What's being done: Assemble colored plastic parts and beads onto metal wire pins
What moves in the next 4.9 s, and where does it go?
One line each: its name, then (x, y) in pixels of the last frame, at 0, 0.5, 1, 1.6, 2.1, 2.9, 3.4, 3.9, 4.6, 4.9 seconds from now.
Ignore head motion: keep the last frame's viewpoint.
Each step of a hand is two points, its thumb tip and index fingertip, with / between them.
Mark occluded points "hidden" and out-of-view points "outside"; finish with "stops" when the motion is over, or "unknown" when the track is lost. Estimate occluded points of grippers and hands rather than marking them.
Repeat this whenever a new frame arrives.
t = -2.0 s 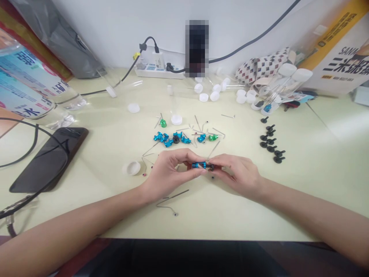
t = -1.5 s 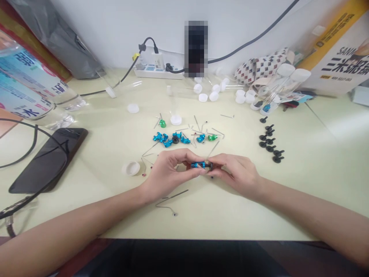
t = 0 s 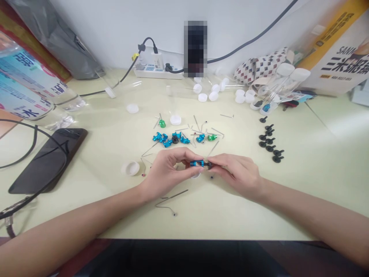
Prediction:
right hand: (213, 170)/(210, 163) (212, 171)/(210, 161) (212, 172)/(209, 163) (213, 171)/(208, 165) (221, 175)/(209, 162) (220, 179)/(209, 161) (219, 181)/(208, 164) (213, 180)/(209, 161) (210, 174)/(208, 163) (210, 173)/(208, 164)

